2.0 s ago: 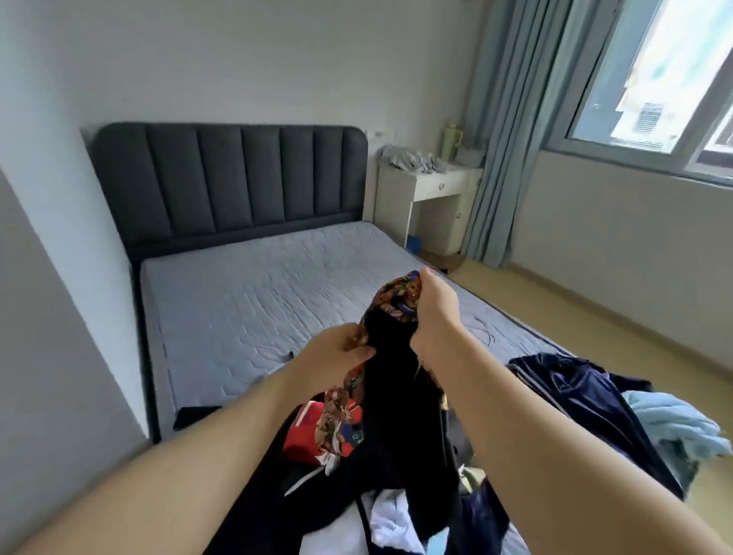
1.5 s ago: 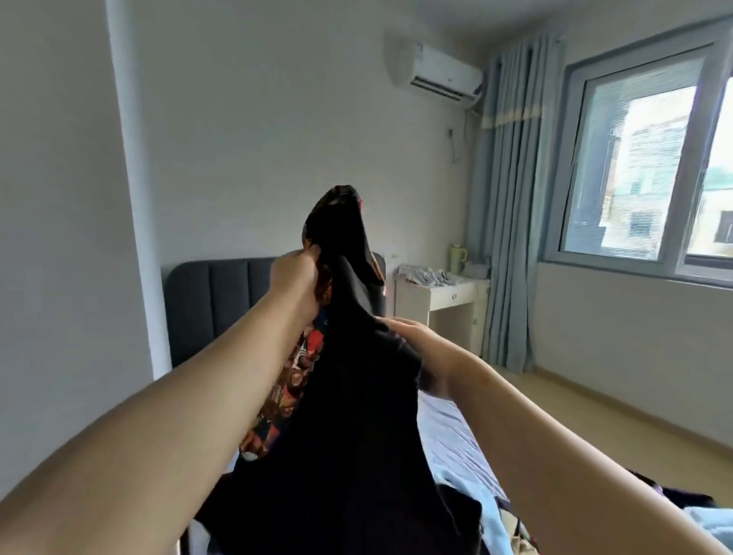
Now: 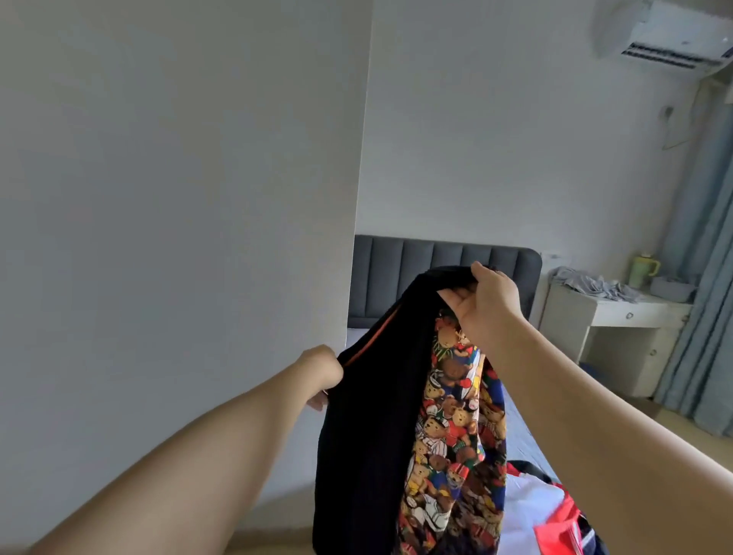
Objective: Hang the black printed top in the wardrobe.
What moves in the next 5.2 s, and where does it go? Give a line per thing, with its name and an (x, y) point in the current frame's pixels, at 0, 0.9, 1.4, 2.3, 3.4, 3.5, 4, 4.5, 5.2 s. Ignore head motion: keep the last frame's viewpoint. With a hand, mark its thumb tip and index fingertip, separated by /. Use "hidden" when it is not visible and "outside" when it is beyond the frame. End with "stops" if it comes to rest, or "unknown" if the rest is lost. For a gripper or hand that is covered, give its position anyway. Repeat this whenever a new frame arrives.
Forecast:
black top with bear-print sleeve: (395, 418) outside hidden hidden hidden hidden hidden hidden hidden
left hand: (325, 377)/(333, 382) outside unknown
right hand: (463, 266)/(460, 263) (37, 408)/(21, 421) outside unknown

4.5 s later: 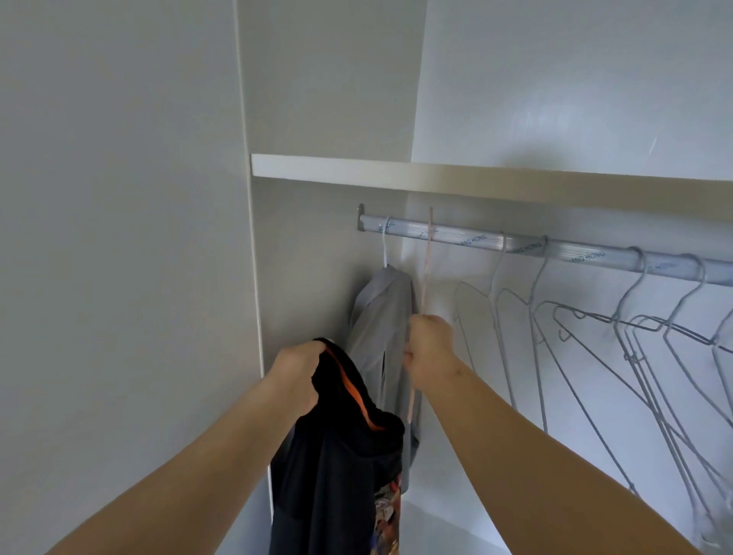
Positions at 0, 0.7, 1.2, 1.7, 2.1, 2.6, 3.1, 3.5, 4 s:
black top with bear-print sleeve: (338, 463) outside outside outside outside outside outside outside outside
pink hanger: (421, 315) (404, 472) outside outside outside outside outside outside outside
left hand: (332, 346)/(329, 355) (325, 406)/(329, 403) (412, 537)/(431, 521) outside (402, 485)/(415, 421) (384, 423)/(387, 445) outside outside outside
right hand: (413, 333)/(415, 330) (412, 499)/(404, 514) outside outside outside unknown

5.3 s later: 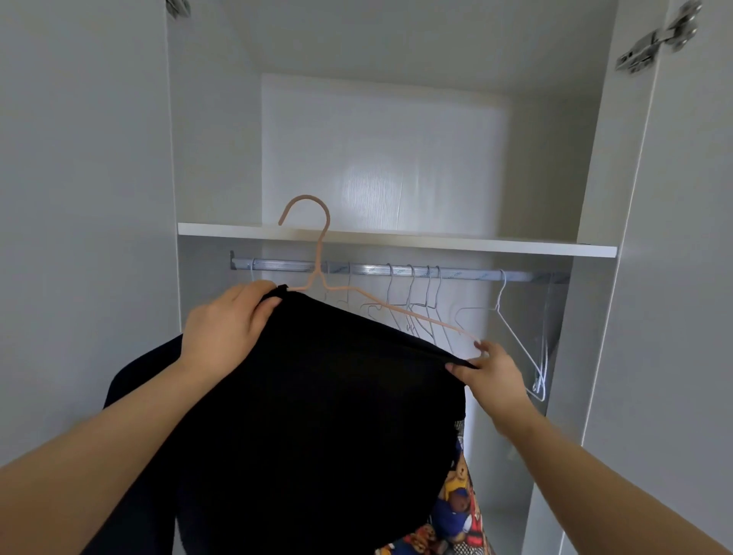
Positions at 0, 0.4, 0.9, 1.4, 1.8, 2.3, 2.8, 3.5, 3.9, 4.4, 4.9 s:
black top with bear-print sleeve: (315, 435) (319, 433) (330, 451) (345, 466) (362, 470) (376, 479) (371, 479) (417, 504) (374, 465) (287, 363) (269, 342)
pink hanger: (326, 298) (330, 296) (363, 323) (399, 335) (433, 340) (405, 330) (400, 327) (412, 384) (349, 359) (290, 288) (273, 278)
left hand: (273, 295)/(268, 289) (294, 283)/(294, 277) (333, 310)/(334, 305) (362, 327)/(373, 320) (335, 350)/(344, 334) (366, 322)/(362, 341) (355, 316)/(363, 319) (318, 388)/(334, 388) (285, 378)/(292, 374) (253, 311)/(259, 308) (259, 318)/(264, 313)
right hand: (448, 361)/(474, 336) (462, 366)/(487, 379) (404, 354)/(442, 367) (420, 320)/(416, 348) (459, 318)/(474, 350) (456, 320)/(471, 352) (460, 338)/(484, 383) (432, 399)/(434, 423) (355, 393)/(351, 404) (301, 311)/(292, 316) (289, 301)/(282, 306)

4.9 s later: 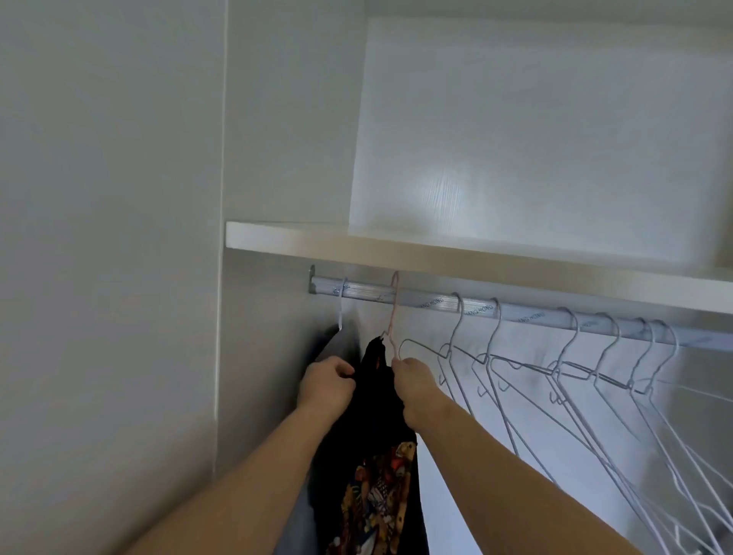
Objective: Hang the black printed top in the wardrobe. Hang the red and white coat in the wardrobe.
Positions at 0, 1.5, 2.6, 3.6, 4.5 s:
black top with bear-print sleeve: (372, 458) outside hidden hidden hidden
pink hanger: (391, 335) (491, 458) hidden hidden hidden
left hand: (346, 383)/(353, 373) outside unknown
right hand: (398, 361)/(389, 372) outside unknown

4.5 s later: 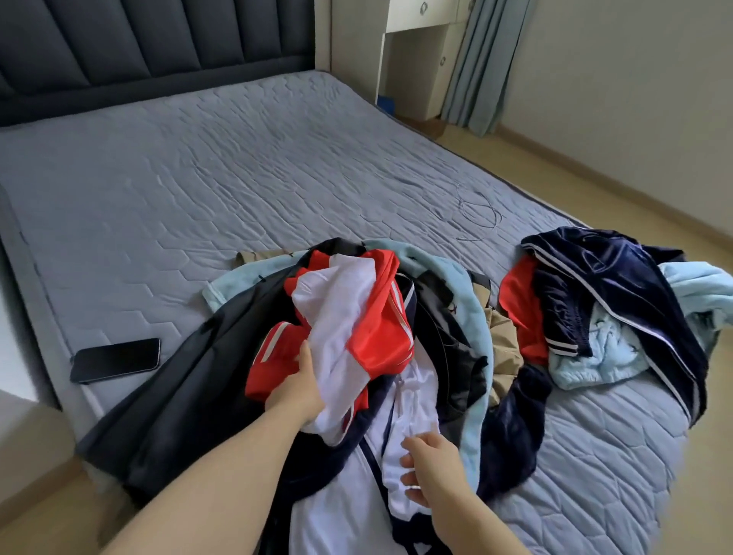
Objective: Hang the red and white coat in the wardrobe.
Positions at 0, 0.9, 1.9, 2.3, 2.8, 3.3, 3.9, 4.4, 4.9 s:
red and white zip coat: (338, 332) (199, 475) hidden hidden hidden hidden hidden hidden hidden

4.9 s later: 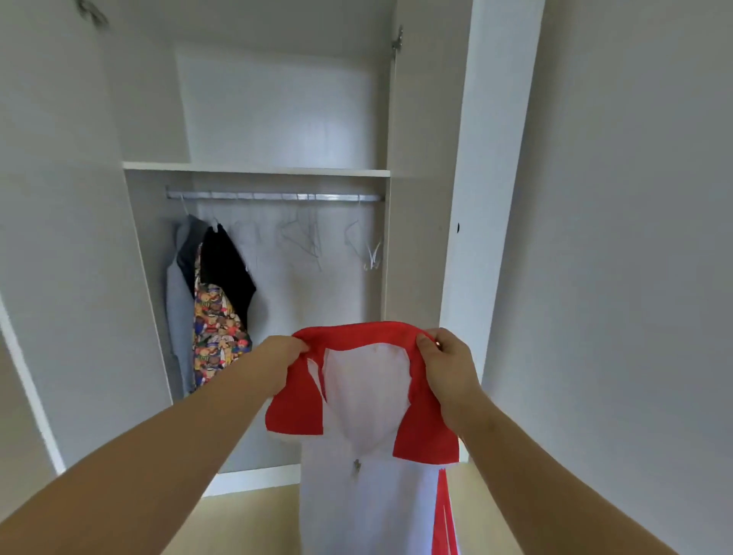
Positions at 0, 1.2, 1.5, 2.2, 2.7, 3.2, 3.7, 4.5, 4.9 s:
red and white zip coat: (369, 435) (232, 280) (227, 278) (210, 269) (214, 288) (245, 308) (252, 313) (222, 298) (238, 288)
white wire hanger: hidden (236, 224) (236, 224) (228, 221) (233, 241) (259, 267) (284, 272) (273, 273) (269, 258)
left hand: (314, 349)/(309, 355) (224, 239)/(228, 239) (218, 237)/(222, 242) (198, 234)/(200, 238) (220, 247)/(216, 234) (253, 265)/(260, 263) (239, 252)/(239, 262) (243, 245)/(247, 249) (259, 245)/(257, 244)
right hand: (423, 332)/(410, 340) (257, 253)/(254, 256) (253, 242)/(248, 246) (234, 231)/(230, 230) (251, 256)/(250, 262) (277, 284)/(279, 282) (293, 262)/(297, 275) (283, 263)/(287, 271) (275, 250)/(272, 258)

